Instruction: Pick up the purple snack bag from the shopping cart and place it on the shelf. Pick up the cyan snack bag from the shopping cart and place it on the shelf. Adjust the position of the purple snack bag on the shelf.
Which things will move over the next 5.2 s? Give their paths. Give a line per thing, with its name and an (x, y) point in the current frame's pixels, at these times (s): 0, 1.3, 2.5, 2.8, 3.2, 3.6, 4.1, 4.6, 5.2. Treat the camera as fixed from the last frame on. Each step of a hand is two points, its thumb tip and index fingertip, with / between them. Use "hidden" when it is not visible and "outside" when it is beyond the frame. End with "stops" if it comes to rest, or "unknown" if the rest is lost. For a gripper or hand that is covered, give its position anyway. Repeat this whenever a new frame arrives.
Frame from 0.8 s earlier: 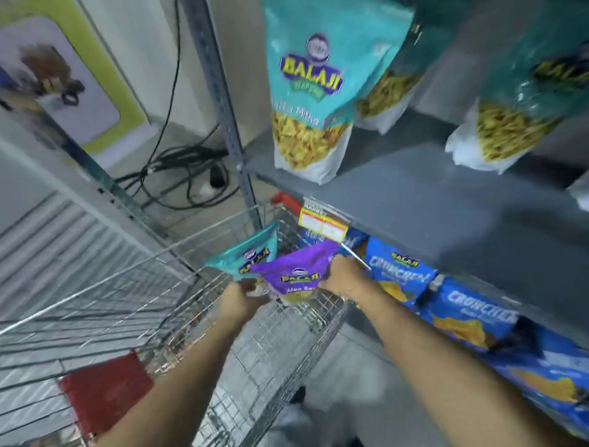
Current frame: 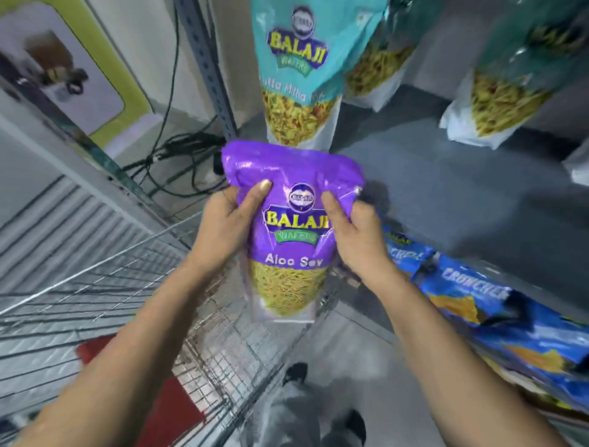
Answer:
purple Balaji Aloo Sev snack bag: (291, 230) outside stops
cyan Balaji Khatta Mitha snack bag: (250, 239) (250, 239) (277, 222) (474, 93) (522, 96) (525, 97) (487, 117) stops
left hand: (266, 182)/(274, 207) (392, 232)/(391, 225) (246, 193)/(259, 196) (418, 40)/(409, 79) (487, 20)/(499, 18) (487, 24)/(486, 14) (408, 187)/(411, 166) (400, 189)/(414, 168) (557, 257)/(555, 238)
right hand: (325, 194)/(325, 222) (527, 244)/(535, 247) (314, 202)/(324, 232) (547, 67)/(567, 141) outside outside (437, 203)/(466, 175) (436, 205)/(469, 174) outside

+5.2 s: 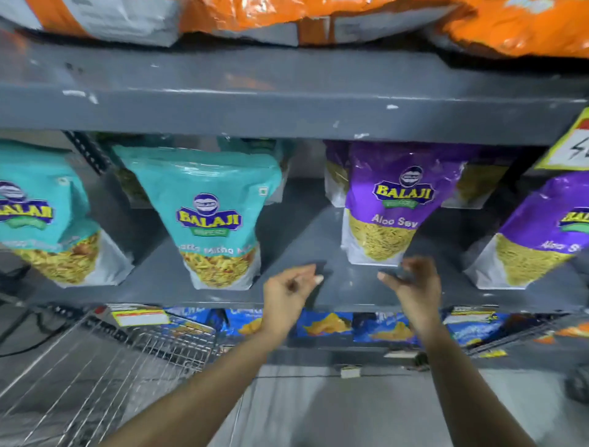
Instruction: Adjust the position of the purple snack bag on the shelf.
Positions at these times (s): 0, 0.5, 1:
purple Balaji Aloo Sev snack bag: (398, 203) (403, 210) (402, 218)
left hand: (321, 283)/(316, 269) (368, 275)/(352, 259) (361, 277)/(337, 248)
right hand: (378, 279)/(398, 268) (388, 278)/(400, 250) (395, 277)/(403, 244)

